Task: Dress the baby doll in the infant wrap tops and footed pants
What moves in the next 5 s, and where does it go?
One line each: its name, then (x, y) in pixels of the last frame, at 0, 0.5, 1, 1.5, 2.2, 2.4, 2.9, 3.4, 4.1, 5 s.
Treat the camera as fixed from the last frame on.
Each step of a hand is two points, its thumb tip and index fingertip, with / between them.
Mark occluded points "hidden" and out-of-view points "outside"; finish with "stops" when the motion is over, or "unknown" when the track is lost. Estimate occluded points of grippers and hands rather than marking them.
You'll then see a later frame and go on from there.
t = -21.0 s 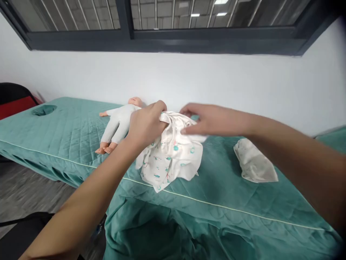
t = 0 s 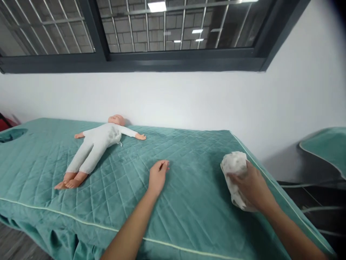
cream infant wrap top: (236, 177) (181, 159) (171, 167) (174, 164) (178, 162) (179, 162) (181, 154) (174, 138) (226, 166) (240, 170)
cream footed baby pants: hidden hidden hidden hidden hidden hidden (168, 158) (168, 158) (168, 158) (215, 169)
left hand: (167, 159)/(170, 161) (165, 150)/(168, 148) (162, 154)/(160, 152) (156, 152)/(157, 145) (169, 161)/(164, 146) (164, 160)/(169, 153) (165, 160)/(168, 156) (149, 123)/(150, 124) (216, 170)/(221, 165) (192, 147)/(193, 145)
right hand: (228, 170)/(241, 159) (184, 153)/(185, 143) (182, 152)/(183, 153) (198, 148)/(199, 146) (174, 165)/(175, 157) (173, 170)/(172, 166) (202, 150)/(203, 149) (194, 151)/(197, 151) (166, 176)/(163, 164) (213, 162)/(205, 160)

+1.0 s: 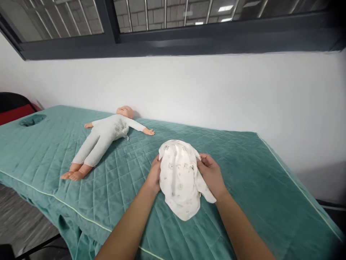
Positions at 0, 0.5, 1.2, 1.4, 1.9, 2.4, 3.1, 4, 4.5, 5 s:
cream infant wrap top: (180, 177) (184, 173) (190, 172) (192, 173) (195, 163) (188, 143) (258, 187) (283, 200) stops
cream footed baby pants: hidden hidden hidden hidden (178, 172) (178, 172) (178, 172) (246, 197) (332, 243) (289, 209)
left hand: (171, 157)/(169, 154) (164, 154)/(165, 145) (179, 166)/(174, 147) (172, 165)/(179, 156) (174, 164)/(177, 160) (158, 119)/(159, 120) (239, 188)/(247, 182) (211, 157)/(213, 153) (199, 161)/(198, 159) (153, 148)/(154, 152)
right hand: (196, 157)/(196, 158) (217, 155)/(218, 152) (183, 172)/(186, 162) (182, 177)/(182, 173) (222, 159)/(223, 157) (212, 159)/(215, 159) (173, 182)/(171, 168) (239, 180)/(226, 172) (332, 211)/(311, 192) (278, 200)/(287, 190)

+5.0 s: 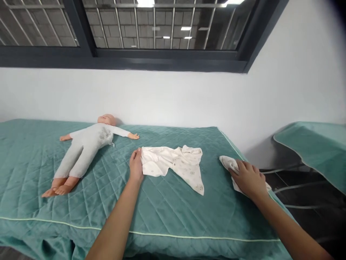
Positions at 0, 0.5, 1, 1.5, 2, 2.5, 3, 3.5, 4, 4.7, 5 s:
cream infant wrap top: (174, 162) (171, 165) (172, 165) (176, 170) (176, 191) (168, 162) (175, 175) (169, 173) (167, 169) (167, 158) (168, 158)
cream footed baby pants: (235, 172) (243, 178) stops
left hand: (140, 149)/(142, 152) (155, 161)/(157, 160) (149, 169)/(151, 166) (158, 145)/(161, 138) (133, 133)/(154, 127) (119, 145)/(135, 133) (128, 150)/(132, 145) (156, 162)/(155, 158) (152, 153)/(144, 145) (157, 142)/(150, 137) (156, 140)/(149, 135)
right hand: (230, 169)/(235, 161) (173, 150)/(167, 145) (173, 151)/(172, 152) (181, 144)/(178, 143) (180, 163)/(191, 165) (211, 144)/(212, 142) (228, 154)/(214, 150) (166, 164)/(170, 156) (172, 154)/(180, 145) (173, 144)/(180, 138) (173, 144)/(180, 138)

